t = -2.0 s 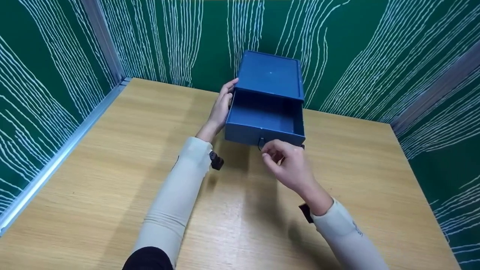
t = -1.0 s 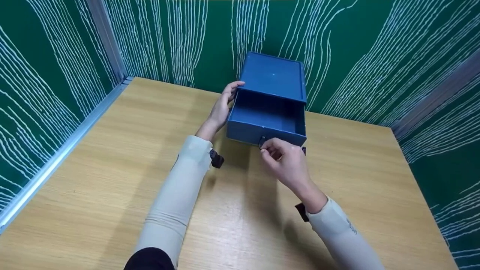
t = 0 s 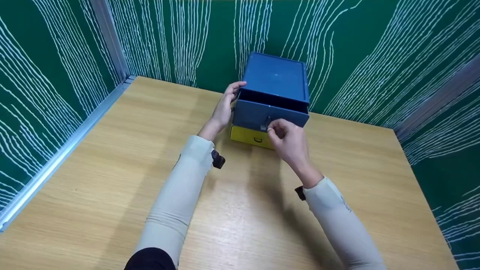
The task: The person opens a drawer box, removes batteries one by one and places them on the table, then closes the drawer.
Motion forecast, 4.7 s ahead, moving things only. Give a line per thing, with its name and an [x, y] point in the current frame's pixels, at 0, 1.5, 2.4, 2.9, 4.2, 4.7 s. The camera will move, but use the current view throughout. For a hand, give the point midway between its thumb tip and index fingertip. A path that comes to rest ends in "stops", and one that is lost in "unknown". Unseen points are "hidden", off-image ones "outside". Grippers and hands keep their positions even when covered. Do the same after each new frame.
blue drawer with white pull tab: hidden [259, 122] [260, 122] [262, 125] [262, 141] [261, 144]
right hand: [279, 128] [274, 126] [272, 128] [271, 133] [270, 154] [269, 159]

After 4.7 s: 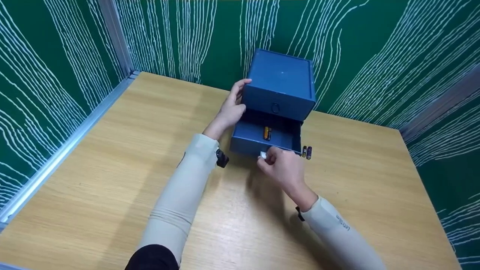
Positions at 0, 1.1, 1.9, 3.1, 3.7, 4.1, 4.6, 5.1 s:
right hand: [273, 157] [272, 166] [274, 167] [279, 132] [278, 138] stops

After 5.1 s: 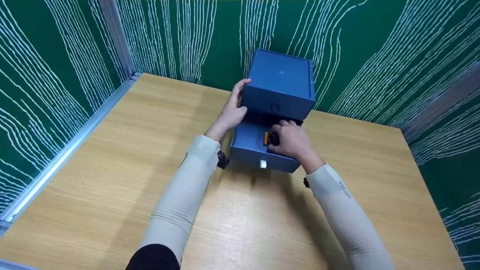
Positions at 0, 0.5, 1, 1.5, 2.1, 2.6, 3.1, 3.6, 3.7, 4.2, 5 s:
black battery: [270, 139] [269, 136] [271, 135] [275, 132] [281, 131] [289, 130] [296, 131] [297, 133] [299, 133] [304, 134] [304, 137]
right hand: [279, 138] [280, 134] [281, 134] [284, 132] [290, 131] [298, 129] [306, 130] [307, 132] [308, 132] [313, 132] [313, 136]

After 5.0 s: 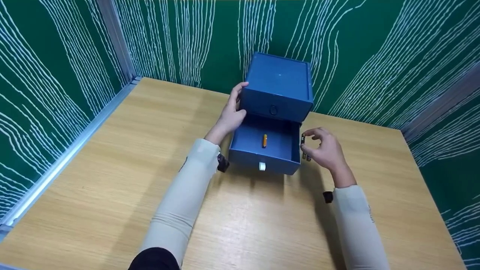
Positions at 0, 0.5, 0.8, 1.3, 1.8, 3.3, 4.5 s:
right hand: [312, 138] [311, 141] [309, 143] [309, 145] [303, 147] [305, 151] [307, 150]

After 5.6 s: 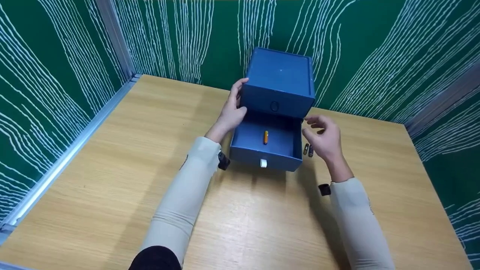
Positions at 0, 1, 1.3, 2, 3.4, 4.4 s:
orange battery: [265, 137] [265, 137] [265, 138] [265, 138] [266, 139] [274, 127]
right hand: [315, 122] [278, 132] [276, 134] [276, 136] [276, 136] [283, 127]

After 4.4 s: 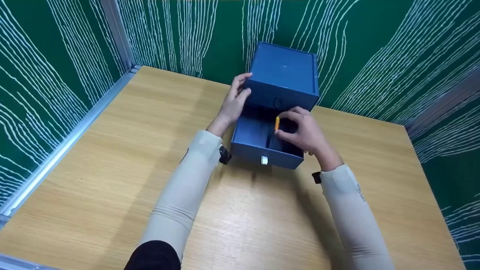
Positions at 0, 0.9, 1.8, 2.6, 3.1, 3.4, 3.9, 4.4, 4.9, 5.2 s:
orange battery: [277, 124] [279, 129] [286, 129] [305, 131] [309, 137] [313, 139] [315, 143] [317, 151] stops
right hand: [286, 124] [288, 130] [296, 130] [314, 131] [319, 136] [322, 139] [324, 144] [326, 150] stops

